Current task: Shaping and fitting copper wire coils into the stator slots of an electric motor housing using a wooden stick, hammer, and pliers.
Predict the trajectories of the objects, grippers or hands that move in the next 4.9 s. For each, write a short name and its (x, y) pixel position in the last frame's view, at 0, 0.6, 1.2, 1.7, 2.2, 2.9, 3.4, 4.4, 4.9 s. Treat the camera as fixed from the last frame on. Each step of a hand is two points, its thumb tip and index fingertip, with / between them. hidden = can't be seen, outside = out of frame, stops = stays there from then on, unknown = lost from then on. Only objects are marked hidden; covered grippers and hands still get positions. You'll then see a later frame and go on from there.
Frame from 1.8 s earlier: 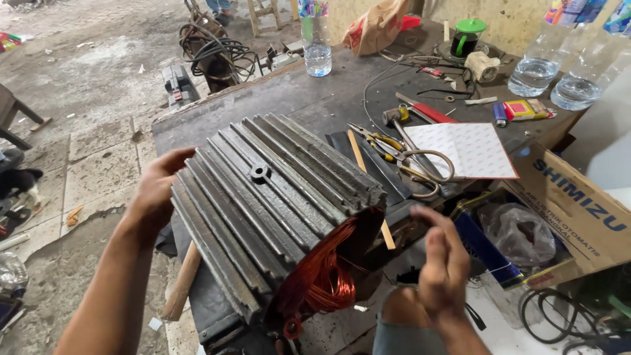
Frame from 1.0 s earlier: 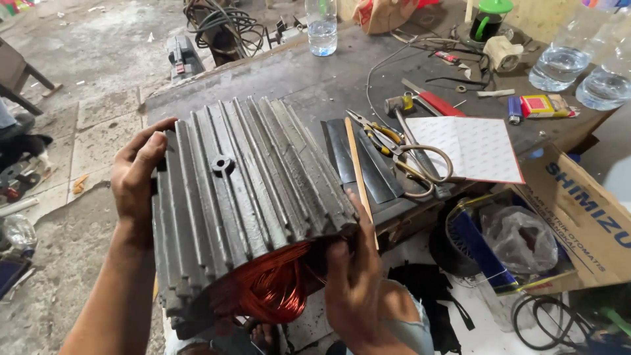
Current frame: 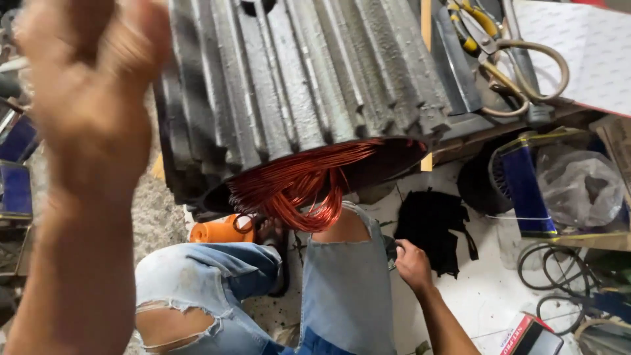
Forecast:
gray finned motor housing with copper coils: (296, 79) (296, 79) (296, 79) (296, 79) (296, 79) (296, 79) (296, 79) (296, 79) (341, 83)
small white insulation paper piece: hidden hidden hidden hidden hidden (431, 259) (374, 287) (357, 147) hidden
left hand: (184, 47)/outside (61, 264)/(28, 221) (206, 247)/(176, 215) unknown
right hand: (399, 250)/(398, 242) (493, 232)/(498, 222) (297, 268)/(295, 264) (247, 252)/(240, 250) (272, 211)/(261, 210) (418, 291)/(424, 262) (376, 295)/(381, 270) (366, 160)/(367, 152) (358, 153)/(366, 173)

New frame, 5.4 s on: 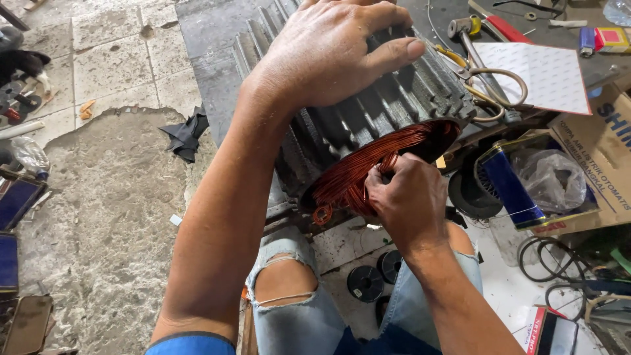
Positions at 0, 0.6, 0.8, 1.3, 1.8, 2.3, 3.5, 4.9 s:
gray finned motor housing with copper coils: (360, 113) (357, 97) (357, 97) (357, 97) (357, 97) (357, 97) (357, 97) (367, 104)
left hand: (417, 49)/(397, 28) (403, 232)/(413, 227) (380, 228)/(389, 193) (358, 221)/(367, 193) (360, 221)/(369, 194) (358, 222)/(366, 196) (357, 222)/(364, 200) (366, 222)/(372, 201)
right hand: (376, 168)/(380, 180) (372, 167)/(385, 179) (374, 167)/(377, 171) (375, 171)/(374, 180) (375, 167)/(375, 176) (368, 168)/(370, 179) (368, 168)/(379, 183) (374, 167)/(372, 167)

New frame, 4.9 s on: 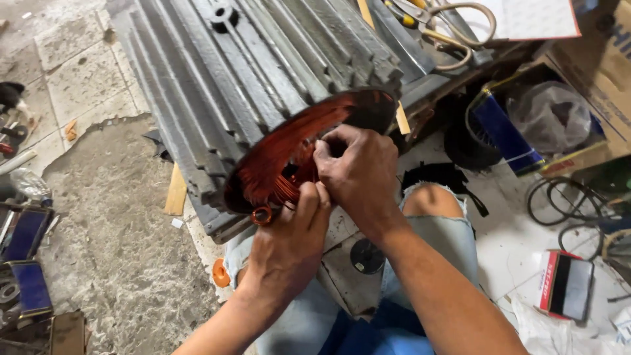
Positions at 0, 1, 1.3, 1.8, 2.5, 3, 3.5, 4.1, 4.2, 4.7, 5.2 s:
gray finned motor housing with copper coils: (261, 84) (264, 78) (259, 75) (245, 70) (235, 75) (233, 68) (233, 74) (233, 74) (233, 74) (247, 69) (251, 71)
left hand: (318, 206)/(322, 182) (306, 233)/(314, 210) (287, 234)/(272, 239) (236, 160)/(220, 135) (241, 155)/(221, 126) (234, 156)/(217, 130) (171, 164)/(177, 131) (310, 211)/(159, 167) (316, 192)/(162, 170) (272, 181)/(167, 171) (306, 216)/(312, 193)
right hand: (322, 145)/(321, 144) (329, 194)/(306, 167) (305, 211)/(289, 177) (275, 196)/(275, 178) (286, 194)/(282, 185) (279, 204)/(287, 192) (416, 175)/(407, 124) (309, 203)/(292, 183) (307, 203)/(291, 188) (316, 202)/(294, 182) (316, 196)/(289, 173)

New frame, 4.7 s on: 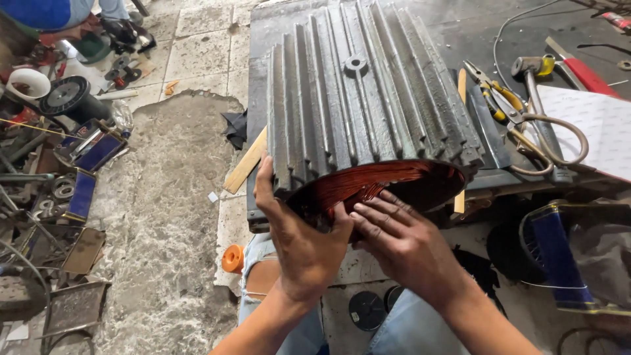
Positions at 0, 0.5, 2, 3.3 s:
left hand: (336, 206)/(268, 163) (351, 251)/(366, 233) (338, 229)/(340, 212) (354, 241)/(358, 203)
right hand: (361, 242)/(351, 215) (363, 236)/(350, 205) (352, 219)/(349, 207) (585, 144)/(613, 131)

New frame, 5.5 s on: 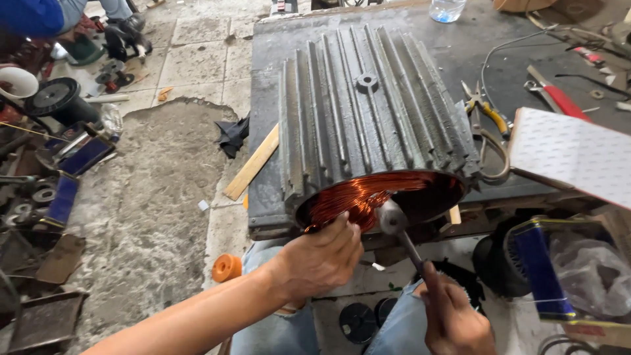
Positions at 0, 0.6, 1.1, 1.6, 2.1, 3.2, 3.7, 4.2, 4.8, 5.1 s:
gray finned motor housing with copper coils: (375, 126) (375, 126) (375, 126) (367, 128) (370, 132) (374, 130) (377, 133) (376, 135) (340, 150) (340, 150)
hammer with yellow tip and dark handle: (414, 256) (432, 281) (433, 279) (343, 270) (388, 261) (389, 274) (406, 267) (434, 242) (475, 206) (499, 185)
left hand: (349, 251)/(356, 232) (346, 250)/(353, 232) (354, 260)/(369, 245) (350, 237)/(275, 207) (344, 237)/(278, 209) (352, 240)/(284, 208) (357, 238)/(290, 206) (357, 239)/(290, 207) (360, 244)/(259, 190) (341, 214)/(266, 169)
right hand: (429, 301)/(429, 270) (430, 310)/(429, 278) (423, 313)/(424, 283) (378, 317)/(361, 312) (380, 310)/(388, 267) (378, 322)/(385, 282) (404, 312)/(412, 278) unknown

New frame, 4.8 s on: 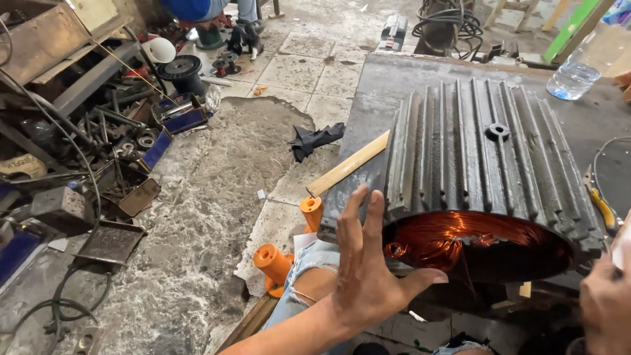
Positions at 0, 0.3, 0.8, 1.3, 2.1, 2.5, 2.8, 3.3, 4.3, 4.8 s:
gray finned motor housing with copper coils: (488, 177) (488, 177) (493, 181) (483, 170) (484, 174) (494, 181) (502, 183) (482, 179) (473, 161) (432, 165)
hammer with yellow tip and dark handle: (578, 280) (612, 267) stops
left hand: (447, 274)/(380, 192) (439, 239)/(393, 176) (417, 243)/(390, 184) (415, 237)/(390, 181) (418, 238)/(392, 186) (419, 247)/(393, 189) (393, 223)/(369, 159) (477, 92)/(457, 95) (413, 97)/(427, 88) (366, 112)/(380, 100)
right hand: (610, 265)/(608, 255) (420, 283)/(424, 264) (410, 270)/(410, 252) (420, 268)/(416, 254) (417, 265)/(416, 257) (422, 266)/(422, 250) (522, 305)/(558, 288) (575, 253)/(595, 205) (520, 209)/(563, 177) (462, 208)/(495, 153)

